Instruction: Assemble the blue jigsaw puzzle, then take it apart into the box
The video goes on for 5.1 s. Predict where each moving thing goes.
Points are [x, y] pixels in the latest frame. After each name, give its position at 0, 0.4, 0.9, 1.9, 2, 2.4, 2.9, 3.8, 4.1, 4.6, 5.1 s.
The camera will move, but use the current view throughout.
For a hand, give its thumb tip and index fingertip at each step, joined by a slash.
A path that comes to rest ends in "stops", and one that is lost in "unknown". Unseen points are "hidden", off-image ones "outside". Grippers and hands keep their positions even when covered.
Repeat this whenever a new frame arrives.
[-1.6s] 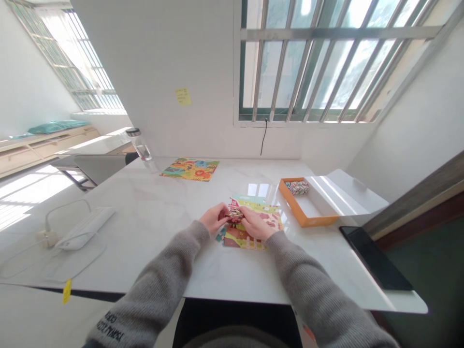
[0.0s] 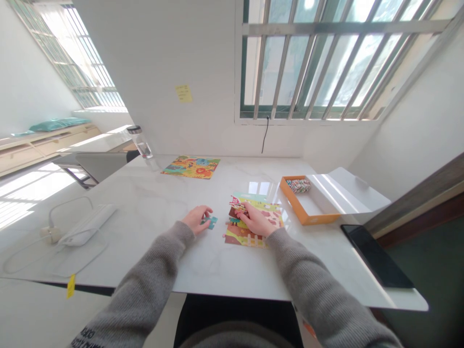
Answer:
stack of jigsaw pieces: [237, 212] [237, 212] [237, 210] [236, 210] [236, 211] [232, 211] [227, 208] [219, 202] [215, 200] [218, 200] [220, 203]
left hand: [208, 223]/[211, 214] [210, 225]/[209, 217] [238, 218]/[237, 201] [231, 214]/[228, 214] [234, 215]/[228, 217] [235, 216]/[234, 205] unknown
right hand: [239, 213]/[239, 211] [239, 213]/[239, 211] [242, 211]/[238, 207] [242, 213]/[237, 204] [243, 215]/[236, 205] [237, 216]/[231, 201] [247, 196]/[240, 193] [242, 193]/[242, 195] [239, 200]/[238, 201] [250, 198]/[247, 188] [244, 200]/[247, 198]

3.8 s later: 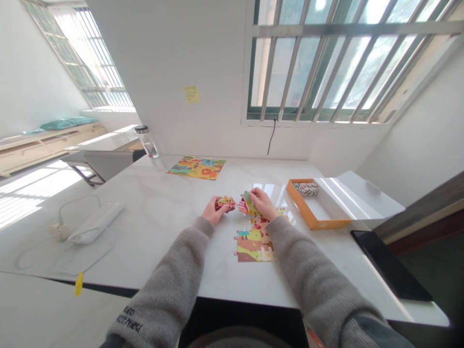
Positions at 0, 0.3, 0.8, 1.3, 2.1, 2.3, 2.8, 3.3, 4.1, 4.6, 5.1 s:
stack of jigsaw pieces: [225, 204] [222, 201] [225, 202] [227, 205] [226, 206] [232, 207] [221, 201] [235, 209] [223, 207] [223, 206] [230, 210]
red, green and blue jigsaw section: [248, 204] [243, 208] [247, 204] [241, 205] [239, 208] [237, 214] [235, 220] hidden hidden hidden hidden
red and green jigsaw piece: hidden hidden hidden hidden hidden hidden hidden hidden [237, 202] [242, 192] [241, 211]
left hand: [229, 206]/[224, 201] [227, 202]/[221, 198] [230, 201]/[223, 199] [231, 200]/[225, 199] [229, 203]/[224, 197] [234, 206]/[231, 200] [226, 203]/[220, 195] [238, 218]/[237, 205] [225, 214]/[225, 200] [224, 214]/[224, 200] [231, 219]/[233, 202]
right hand: [249, 195]/[249, 197] [246, 202]/[245, 203] [257, 201]/[255, 190] [252, 203]/[255, 201] [248, 204]/[251, 206] [241, 207]/[245, 211] [235, 226]/[241, 217] [244, 209]/[249, 213] [241, 202]/[242, 199] [243, 193]/[246, 193] [241, 213]/[233, 212]

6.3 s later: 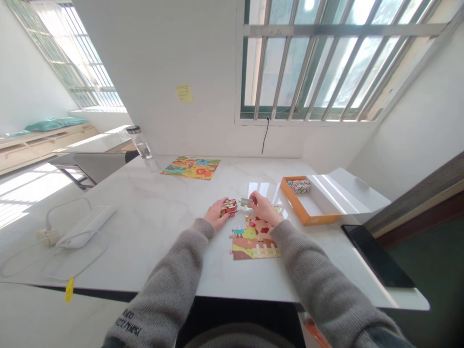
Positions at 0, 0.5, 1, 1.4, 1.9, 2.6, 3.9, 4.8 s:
pale green jigsaw piece: [246, 202] [241, 208] [237, 210] hidden hidden hidden hidden hidden
pale blue-green jigsaw piece: hidden hidden hidden [260, 203] [259, 202] [261, 201] [254, 200] [232, 214]
right hand: [250, 202]/[250, 201] [244, 209]/[238, 207] [241, 212]/[239, 206] [240, 212]/[238, 211] [265, 202]/[261, 196] [264, 202]/[259, 192] [252, 205]/[253, 196] [249, 207]/[245, 205]

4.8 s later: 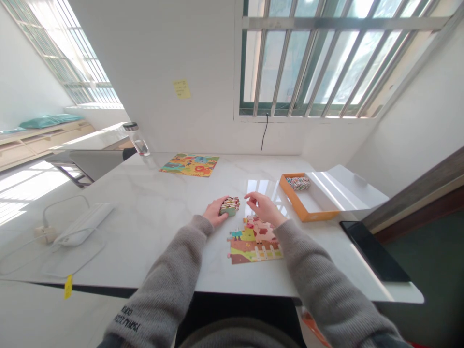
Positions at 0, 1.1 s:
right hand: [248, 204]/[244, 201] [236, 236]/[236, 238]

